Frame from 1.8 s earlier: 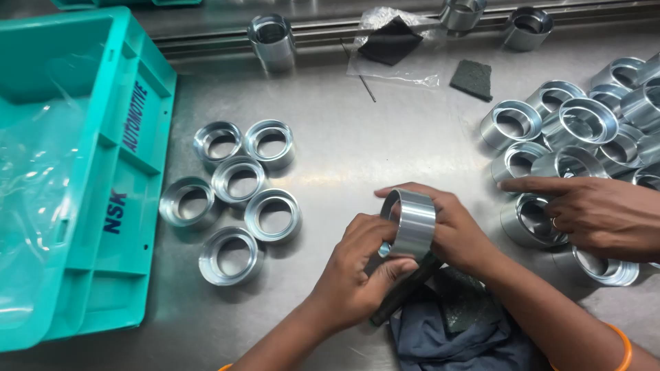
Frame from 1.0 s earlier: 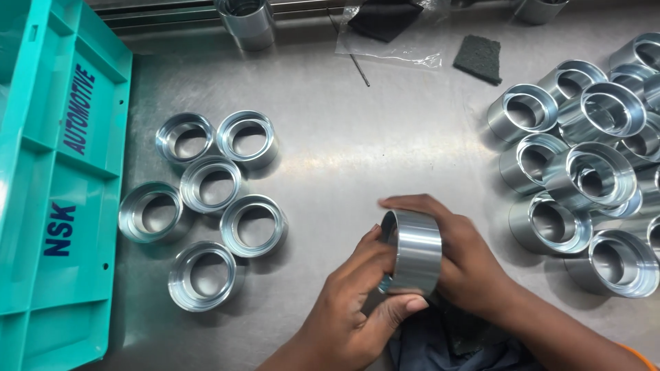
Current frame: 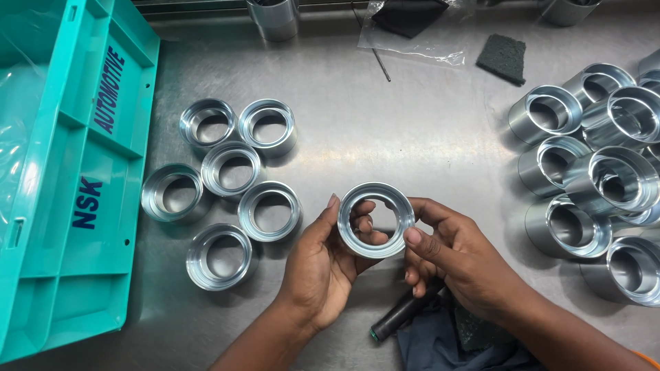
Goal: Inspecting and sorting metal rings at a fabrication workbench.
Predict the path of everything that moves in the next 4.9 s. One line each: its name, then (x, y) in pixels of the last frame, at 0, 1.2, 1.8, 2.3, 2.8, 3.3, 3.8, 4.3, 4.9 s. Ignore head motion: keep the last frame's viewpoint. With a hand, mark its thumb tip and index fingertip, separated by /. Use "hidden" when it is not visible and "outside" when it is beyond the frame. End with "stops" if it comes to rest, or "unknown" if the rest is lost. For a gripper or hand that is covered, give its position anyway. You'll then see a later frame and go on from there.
shiny steel ring: (375, 220) (373, 283) (325, 213) (294, 168) stops
shiny steel ring: (615, 182) (615, 182) (512, 207) (425, 228) (436, 252) (432, 253) (421, 245) (385, 216) (372, 247)
left hand: (328, 201)/(370, 210) (399, 284)/(326, 160) (348, 208)/(347, 167) (406, 260)/(413, 247) (447, 317)/(437, 265) (447, 310)/(436, 264) (430, 289)/(428, 263) (328, 205)/(373, 210) (306, 205)/(386, 198)
right hand: (411, 229)/(391, 213) (482, 190)/(483, 185) (552, 182)/(568, 133) (439, 226)/(429, 200) (422, 243)/(420, 201) (415, 242)/(394, 239) (424, 234)/(408, 197) (413, 241)/(400, 191) (412, 280)/(390, 225)

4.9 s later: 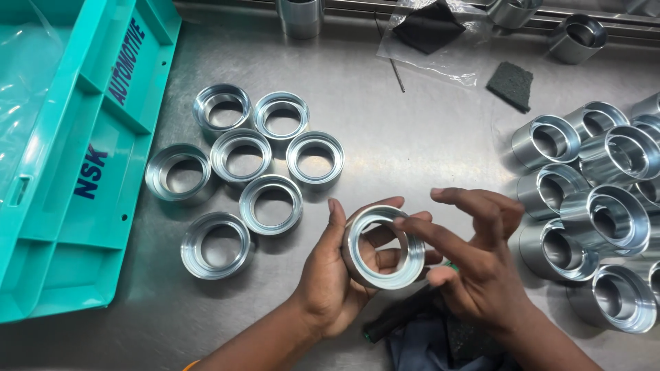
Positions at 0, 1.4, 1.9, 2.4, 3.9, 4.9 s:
shiny steel ring: (384, 247) (342, 205) stops
shiny steel ring: (605, 218) (431, 267) (444, 259) (450, 267) (396, 275) (286, 274)
shiny steel ring: hidden hidden hidden hidden (633, 228) (590, 194)
left hand: (327, 198)/(402, 202) (399, 244)/(398, 250) (460, 307)/(446, 271) (466, 324)/(452, 281) (368, 214)/(395, 205) (389, 256)/(405, 241)
right hand: (429, 279)/(405, 228) (446, 269)/(421, 235) (432, 242)/(420, 209) (433, 256)/(408, 236) outside/(381, 287) (540, 205)/(548, 168)

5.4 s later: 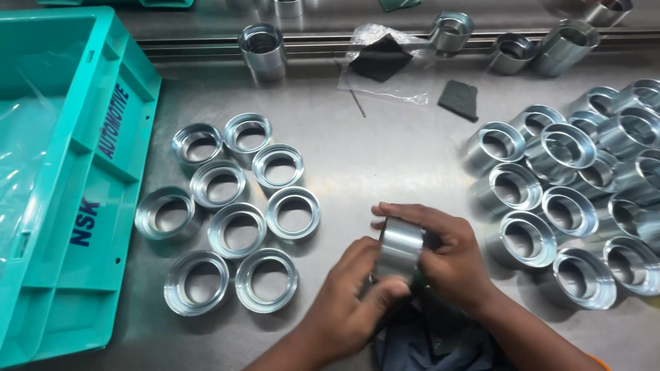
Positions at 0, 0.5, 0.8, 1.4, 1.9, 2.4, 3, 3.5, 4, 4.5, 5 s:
shiny steel ring: (400, 250) (407, 259) (405, 257) (378, 244) (362, 234) (351, 260) (351, 268) (288, 234) stops
shiny steel ring: hidden hidden hidden hidden hidden (537, 184) (574, 198) (475, 190) (417, 254) (410, 262) (384, 241)
left hand: (404, 285)/(405, 256) (424, 315)/(411, 276) (422, 313)/(409, 276) (378, 256)/(391, 249) (317, 224)/(357, 229) (305, 219)/(366, 216) (376, 275)/(352, 195) (335, 240)/(328, 213) (422, 295)/(406, 267) (424, 301)/(412, 273) (341, 235)/(374, 237)
right hand: (407, 251)/(382, 210) (399, 258)/(389, 267) (396, 261)/(377, 256) (388, 253)/(377, 241) (396, 244)/(383, 224) (397, 283)/(377, 244) (473, 190)/(485, 173) (456, 213)/(446, 188) (407, 254)/(387, 218) (402, 258)/(389, 221) (402, 246)/(385, 239)

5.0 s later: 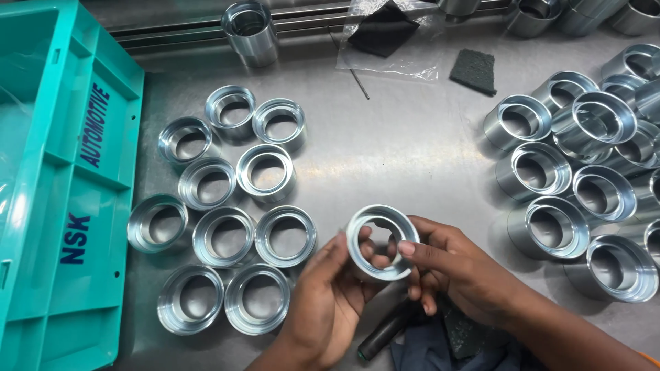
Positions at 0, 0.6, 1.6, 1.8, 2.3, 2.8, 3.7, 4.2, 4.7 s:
shiny steel ring: (382, 242) (353, 260) (355, 296) (320, 285) (290, 283) stops
shiny steel ring: (534, 172) (534, 172) (524, 167) (494, 167) (417, 270) (413, 270) (389, 246) (366, 240) (362, 269)
left hand: (335, 236)/(371, 235) (290, 229)/(363, 217) (377, 293)/(381, 228) (344, 283)/(337, 268) (426, 333)/(412, 296) (428, 330)/(417, 287) (388, 277)/(403, 268) (311, 234)/(363, 222) (296, 232)/(366, 219)
right hand: (403, 244)/(385, 234) (376, 313)/(365, 283) (496, 165)/(525, 129) (465, 191)/(469, 152) (399, 274)/(388, 235) (404, 264)/(386, 252) (409, 249)/(391, 220) (406, 262)/(391, 229) (395, 312)/(370, 249)

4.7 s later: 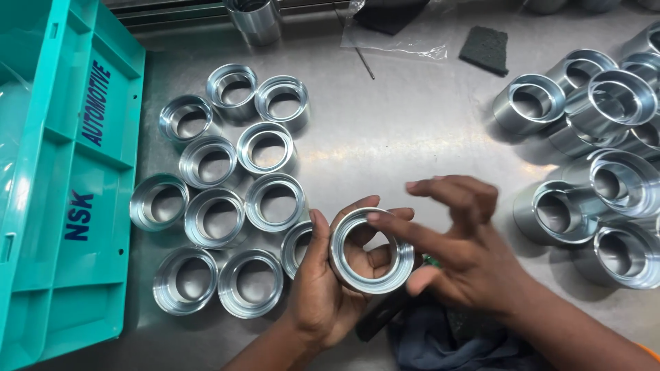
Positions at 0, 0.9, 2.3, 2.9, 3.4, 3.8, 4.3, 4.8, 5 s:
shiny steel ring: (372, 250) hidden (326, 252) stops
shiny steel ring: (621, 184) (643, 181) (442, 229) (435, 231) (399, 209) (379, 228) (389, 248) (384, 255) (367, 243)
left hand: (307, 211)/(378, 200) (380, 219)/(361, 193) (461, 286)/(452, 257) (459, 284)/(452, 254) (351, 202)/(392, 204) (315, 207)/(383, 188) (355, 210)/(379, 183) (413, 274)/(397, 223) (398, 256)/(399, 224)
right hand: (405, 292)/(381, 230) (567, 167)/(606, 141) (441, 223)/(421, 187) (434, 228)/(415, 184) (429, 225)/(404, 212) (402, 296)/(391, 256) outside/(379, 279) (537, 157)/(553, 130) (508, 184)/(505, 144)

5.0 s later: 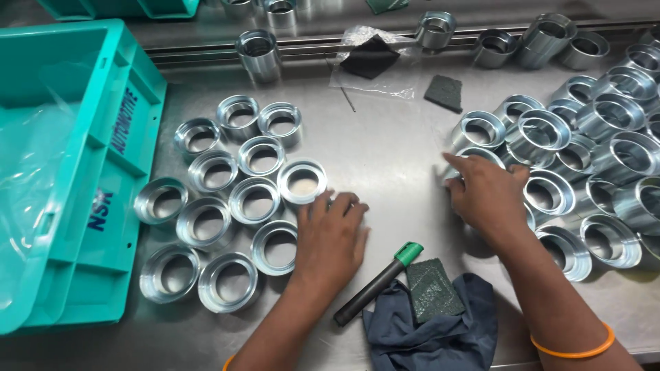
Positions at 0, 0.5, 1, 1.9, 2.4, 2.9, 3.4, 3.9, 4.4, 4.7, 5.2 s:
shiny steel ring: (346, 221) (314, 183) stops
shiny steel ring: (474, 170) (398, 216) (401, 218) (368, 210) (364, 207) (359, 219) (365, 235) (353, 247) (333, 231) (323, 222) (323, 222)
shiny steel ring: (494, 217) (494, 217) (494, 217) (494, 217) (494, 217) (494, 217) (494, 217) (488, 219) (401, 198) (401, 222) (400, 226)
left hand: (365, 232)/(365, 207) (405, 241)/(406, 227) (409, 246)/(403, 226) (332, 197)/(357, 201) (323, 193)/(357, 198) (314, 188)/(352, 178) (330, 192)/(353, 191) (374, 249)/(341, 191) (368, 220)/(349, 190) (406, 240)/(406, 229) (414, 260)/(405, 234)
right hand: (450, 185)/(446, 155) (395, 209)/(386, 183) (394, 212)/(375, 191) (389, 202)/(370, 207) (392, 209)/(375, 197) (376, 248)/(368, 211) (388, 279)/(354, 229) (452, 187)/(467, 188) (413, 205)/(401, 175) (398, 214)/(388, 187) (392, 224)/(376, 228)

